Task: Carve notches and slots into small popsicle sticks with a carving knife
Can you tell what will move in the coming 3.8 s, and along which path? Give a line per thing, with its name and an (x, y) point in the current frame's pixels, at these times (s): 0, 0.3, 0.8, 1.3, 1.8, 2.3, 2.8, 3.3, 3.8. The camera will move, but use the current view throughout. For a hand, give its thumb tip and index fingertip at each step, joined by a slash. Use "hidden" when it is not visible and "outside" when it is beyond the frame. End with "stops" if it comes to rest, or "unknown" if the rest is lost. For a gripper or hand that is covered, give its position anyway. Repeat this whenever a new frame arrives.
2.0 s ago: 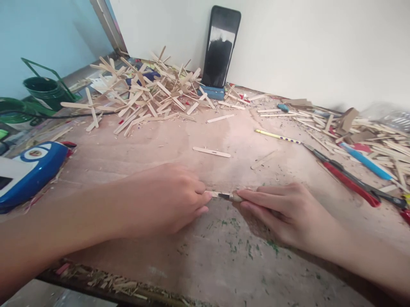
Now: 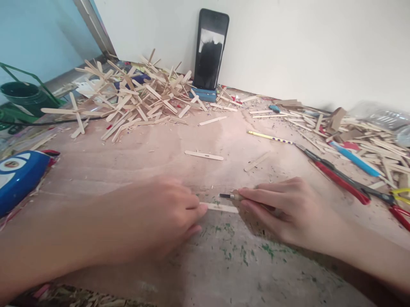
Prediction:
wooden-handled carving knife: (237, 198) (245, 222) (239, 202) (248, 199) (228, 202) (238, 208) (237, 210) stops
left hand: (198, 222)/(196, 225) (196, 213)/(201, 217) (201, 227)/(207, 231) (199, 223)/(208, 223) (208, 228)/(221, 225) (189, 192)/(198, 206) (197, 206)/(198, 217) (199, 219)/(193, 226) (202, 213)/(192, 227)
right hand: (244, 199)/(240, 207) (250, 218)/(246, 235) (244, 203)/(236, 211) (251, 199)/(241, 203) (237, 204)/(227, 206) (247, 207)/(233, 208) (250, 213)/(236, 209) (244, 220)/(237, 213) (256, 222)/(238, 211)

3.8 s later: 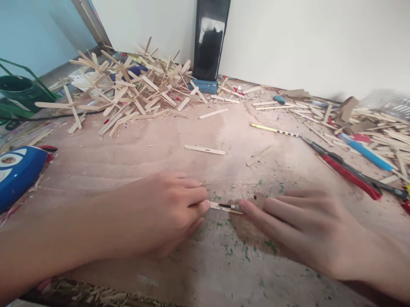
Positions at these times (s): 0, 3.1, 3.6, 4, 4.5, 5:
right hand: (259, 218)/(240, 207) (247, 218)/(239, 210) (246, 216)/(236, 206) unknown

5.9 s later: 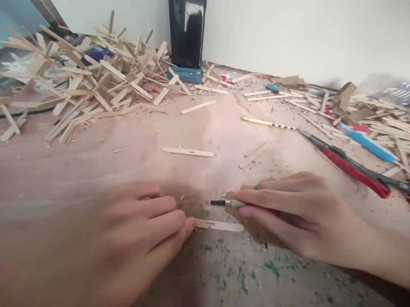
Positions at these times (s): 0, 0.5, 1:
wooden-handled carving knife: (236, 203) (253, 186) hidden
notched popsicle stick: (213, 226) (210, 225) (206, 213)
right hand: (241, 205)/(230, 204) (249, 189)/(232, 183) unknown

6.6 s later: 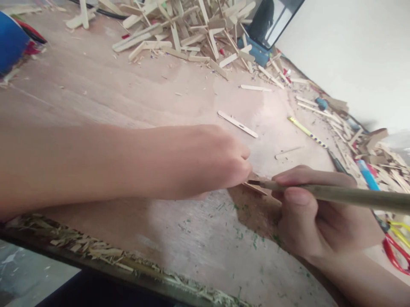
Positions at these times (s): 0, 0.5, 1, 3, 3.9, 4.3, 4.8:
wooden-handled carving knife: (330, 194) (324, 190) (342, 197) (257, 203) stops
notched popsicle stick: (250, 186) (251, 186) (249, 185) (245, 193) (244, 195) (241, 195) (238, 196)
left hand: (213, 166)/(214, 183) (211, 166)/(213, 180) (214, 167)/(213, 181) (232, 175)/(217, 193) (221, 172)/(213, 194) (230, 175)/(221, 196) (222, 176)/(218, 197)
right hand: (270, 185)/(264, 186) (257, 187)/(255, 187) (280, 179)/(272, 191) (289, 223)/(257, 199) unknown

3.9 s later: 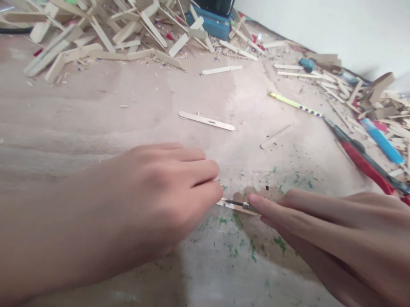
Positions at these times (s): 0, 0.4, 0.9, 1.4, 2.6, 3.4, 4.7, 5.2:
wooden-handled carving knife: (248, 208) (248, 209) (247, 208) (250, 212) (246, 210) (251, 212) (257, 218) (256, 228)
notched popsicle stick: (228, 206) (225, 206) (225, 205) (229, 204) (226, 208) (227, 209) (230, 226) (233, 228)
left hand: (194, 186)/(194, 211) (207, 187)/(206, 210) (202, 187)/(203, 211) (205, 189)/(204, 211) (207, 191)/(206, 211) (206, 193)/(201, 214) (203, 206)/(201, 228) (200, 199)/(201, 224)

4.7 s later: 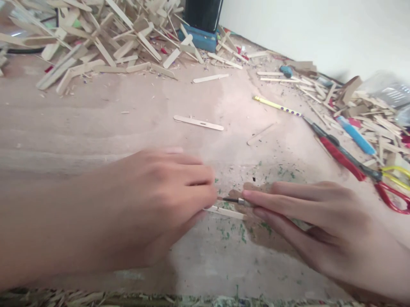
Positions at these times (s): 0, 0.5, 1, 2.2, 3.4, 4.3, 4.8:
wooden-handled carving knife: (243, 202) (243, 211) (233, 213) stops
left hand: (197, 194)/(196, 216) (195, 189)/(197, 212) (205, 204)/(207, 203) (194, 189)/(184, 215) (190, 192)/(182, 217) stops
right hand: (261, 204)/(238, 201) (266, 217)/(238, 211) (251, 216)/(230, 217) (242, 215)/(228, 233) (235, 219)/(242, 254) (243, 219)/(224, 222) (240, 215)/(223, 223)

